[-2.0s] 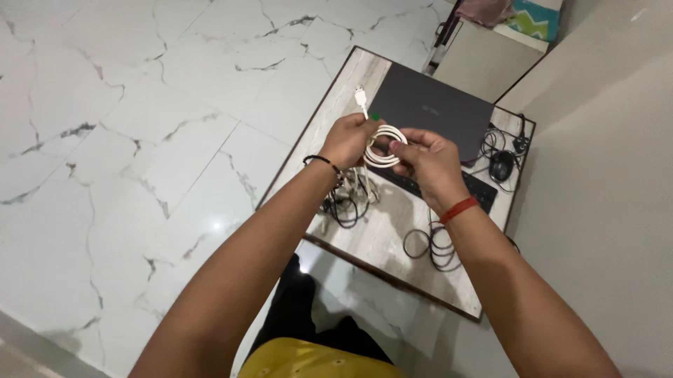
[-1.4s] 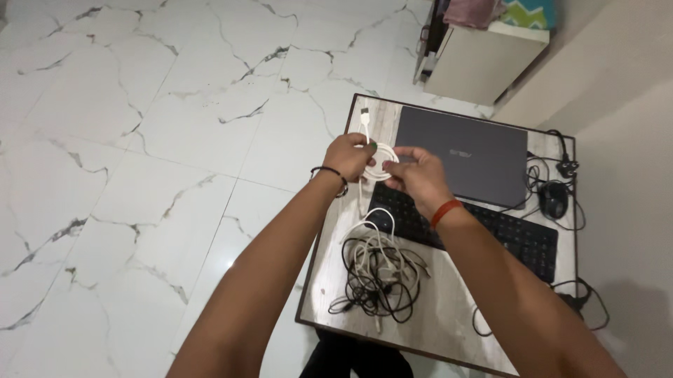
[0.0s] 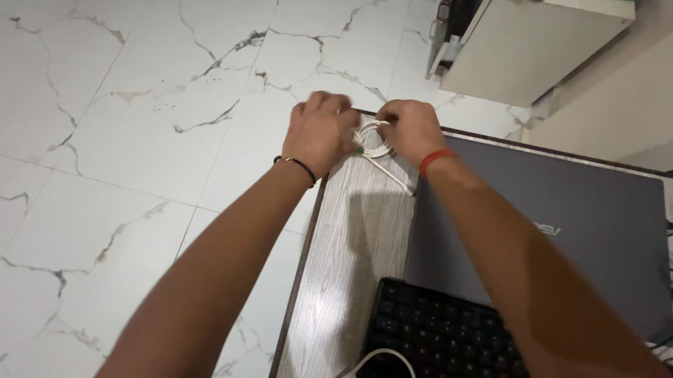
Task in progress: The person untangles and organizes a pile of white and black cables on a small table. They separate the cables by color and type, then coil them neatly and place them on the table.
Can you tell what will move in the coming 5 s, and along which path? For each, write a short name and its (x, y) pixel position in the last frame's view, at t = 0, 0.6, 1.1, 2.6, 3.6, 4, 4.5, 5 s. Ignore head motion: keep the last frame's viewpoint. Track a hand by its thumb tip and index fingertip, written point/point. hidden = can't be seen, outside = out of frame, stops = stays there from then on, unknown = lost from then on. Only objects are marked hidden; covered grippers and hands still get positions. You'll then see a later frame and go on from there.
coiled white USB cable: (374, 140) (363, 102) (362, 92) (386, 100) (328, 168) (328, 168) (328, 168) hidden
tangle of mostly white cables: (376, 364) (376, 364) (376, 364) (376, 364) (376, 364) (376, 364) (376, 364) outside
left hand: (355, 149)/(355, 123) (354, 115)/(350, 115) (358, 111)/(352, 108) (375, 116)/(373, 115) (322, 199)/(320, 179) (293, 278)/(285, 247) (271, 333)/(269, 329) (264, 374)/(267, 356)
right hand: (383, 132)/(382, 123) (382, 130)/(383, 127) (378, 122)/(381, 115) (400, 120)/(398, 110) (412, 211)/(407, 200) (413, 254)/(415, 251) (398, 342)/(389, 335) outside/(340, 356)

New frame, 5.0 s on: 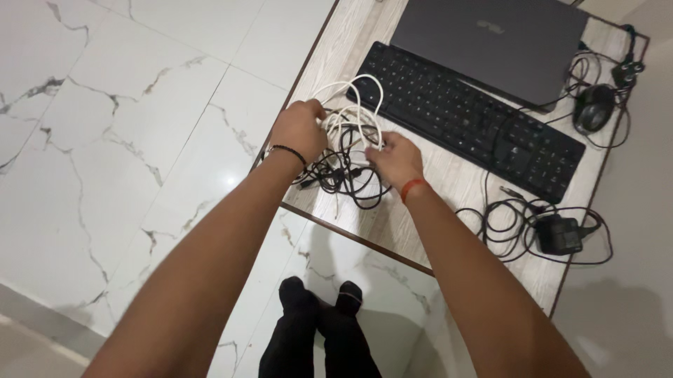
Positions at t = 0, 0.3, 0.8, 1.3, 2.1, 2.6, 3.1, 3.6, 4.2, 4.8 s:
thin knotted black cable: (342, 173) (345, 161) (340, 152) (340, 154) (342, 149) (345, 151) (342, 146) (334, 141) (367, 142) (364, 126)
tangle of mostly white cables: (350, 128) (355, 114) (365, 114) (365, 110) (384, 120) (380, 121) (392, 116) (393, 120) (390, 104) (400, 118)
left hand: (319, 130)/(321, 118) (334, 135)/(304, 124) (325, 140)/(317, 120) (324, 112)/(327, 100) (327, 134)/(333, 126) (343, 116)/(344, 106) (344, 112)/(337, 111) (325, 110)/(318, 103) (342, 93)/(340, 93) (351, 108)/(351, 99)
right hand: (367, 150)/(380, 137) (375, 142)/(375, 129) (412, 130)/(409, 115) (386, 142)/(405, 126) (421, 148)/(426, 144) (395, 133)/(400, 137) (432, 135)/(436, 124) (452, 126)/(465, 109) (381, 146)/(383, 141) (433, 130)/(436, 116)

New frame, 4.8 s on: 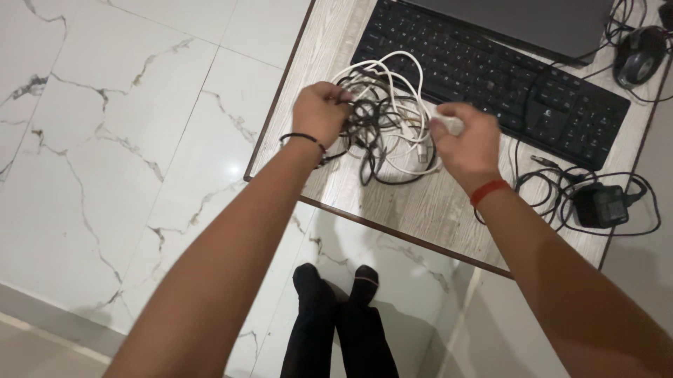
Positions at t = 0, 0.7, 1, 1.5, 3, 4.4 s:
thin knotted black cable: (363, 124) (318, 109) (372, 123) (405, 118) (474, 137) (478, 139)
tangle of mostly white cables: (400, 113) (389, 116) (404, 99) (380, 92) stops
left hand: (349, 106)/(348, 98) (288, 86)/(297, 84) (358, 104)/(371, 99) (376, 136)/(352, 83) (409, 129)/(412, 123) (432, 117)/(449, 109)
right hand: (434, 124)/(436, 110) (399, 155)/(402, 150) (363, 154)/(376, 100) (414, 116)/(413, 114) (482, 131)/(476, 129) (507, 140)/(501, 138)

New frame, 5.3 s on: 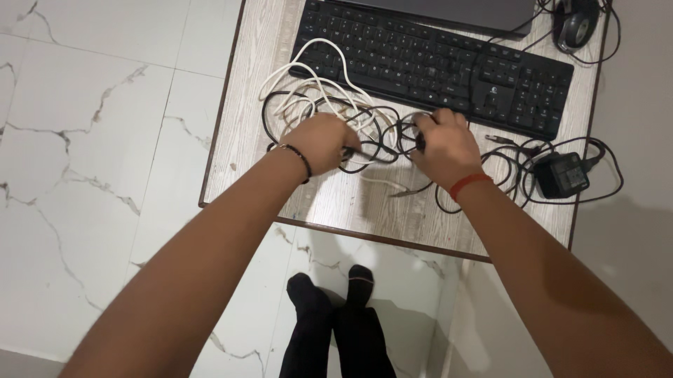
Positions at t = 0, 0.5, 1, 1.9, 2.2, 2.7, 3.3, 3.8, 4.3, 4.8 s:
thin knotted black cable: (410, 134) (423, 136) (428, 131) (432, 142) (419, 140) (416, 136) (425, 119) (422, 129) (405, 113) (401, 119)
left hand: (347, 153)/(362, 148) (368, 133)/(372, 128) (355, 119)/(356, 119) (376, 164)/(371, 164) (376, 172)/(373, 170) (373, 168)/(377, 172) (382, 125)/(376, 129) (412, 128)/(415, 118) (348, 90)/(344, 106) (346, 110)/(343, 109)
right hand: (415, 157)/(416, 120) (429, 124)/(431, 112) (442, 124)/(445, 113) (444, 142)/(440, 127) (439, 119)/(430, 115) (418, 113)/(415, 107) (464, 80)/(459, 82) (437, 105)/(435, 105) (435, 87)/(431, 88) (414, 145)/(428, 105)

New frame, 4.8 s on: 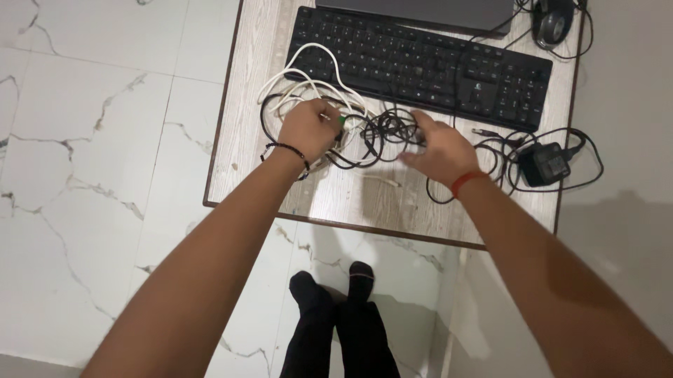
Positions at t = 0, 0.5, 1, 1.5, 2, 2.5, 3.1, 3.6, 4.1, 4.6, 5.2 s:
thin knotted black cable: (391, 128) (388, 115) (393, 116) (409, 148) (435, 148) (441, 123) (451, 121) (453, 144) (463, 101) (442, 137) (441, 115)
left hand: (338, 121)/(336, 120) (349, 131)/(345, 108) (363, 106)/(356, 105) (379, 124)/(379, 109) (392, 115)/(403, 122) (369, 69)/(390, 76) (423, 108)/(431, 67) (437, 109)/(450, 89) (462, 105)/(427, 82) (423, 101)/(432, 104) (386, 94)/(407, 103)
right hand: (405, 153)/(417, 115) (419, 127)/(419, 117) (433, 109)/(421, 116) (471, 152)/(481, 105) (527, 126)/(506, 123) (539, 155)/(505, 108) (542, 87)/(512, 98) (604, 79)/(574, 63) (506, 72)/(507, 82) (552, 105)/(556, 67) outside

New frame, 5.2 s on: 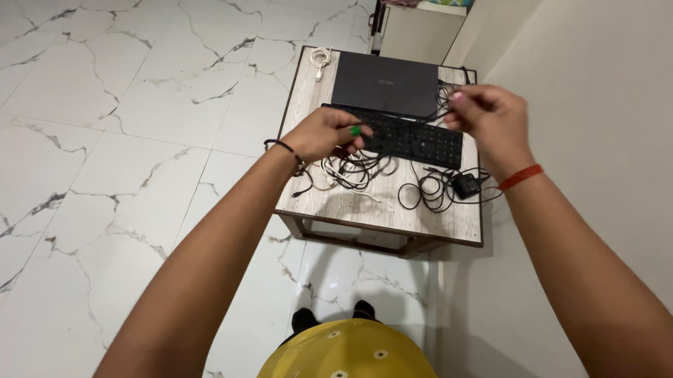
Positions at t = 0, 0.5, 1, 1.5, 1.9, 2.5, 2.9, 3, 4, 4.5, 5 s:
thin knotted black cable: (381, 136) (386, 133) (416, 128) (410, 138) (397, 129) (397, 124) (422, 116) (425, 117) (388, 113) (387, 127) (394, 132)
left hand: (358, 129)/(367, 135) (355, 126)/(366, 128) (389, 131)/(396, 111) (397, 124)/(397, 122) (385, 127)/(378, 120) (354, 106)/(361, 101) (320, 146)/(331, 139) (329, 133)/(331, 125) (373, 113)/(380, 116) (375, 124)/(386, 117) (377, 132)/(384, 129)
right hand: (457, 95)/(453, 94) (447, 104)/(440, 99) (449, 68)/(441, 66) (452, 84)/(448, 82) (427, 115)/(423, 124) (430, 104)/(425, 113) (457, 84)/(447, 94) (451, 78)/(440, 86) (435, 125)/(430, 123) (408, 143)/(404, 146) (432, 120)/(432, 129)

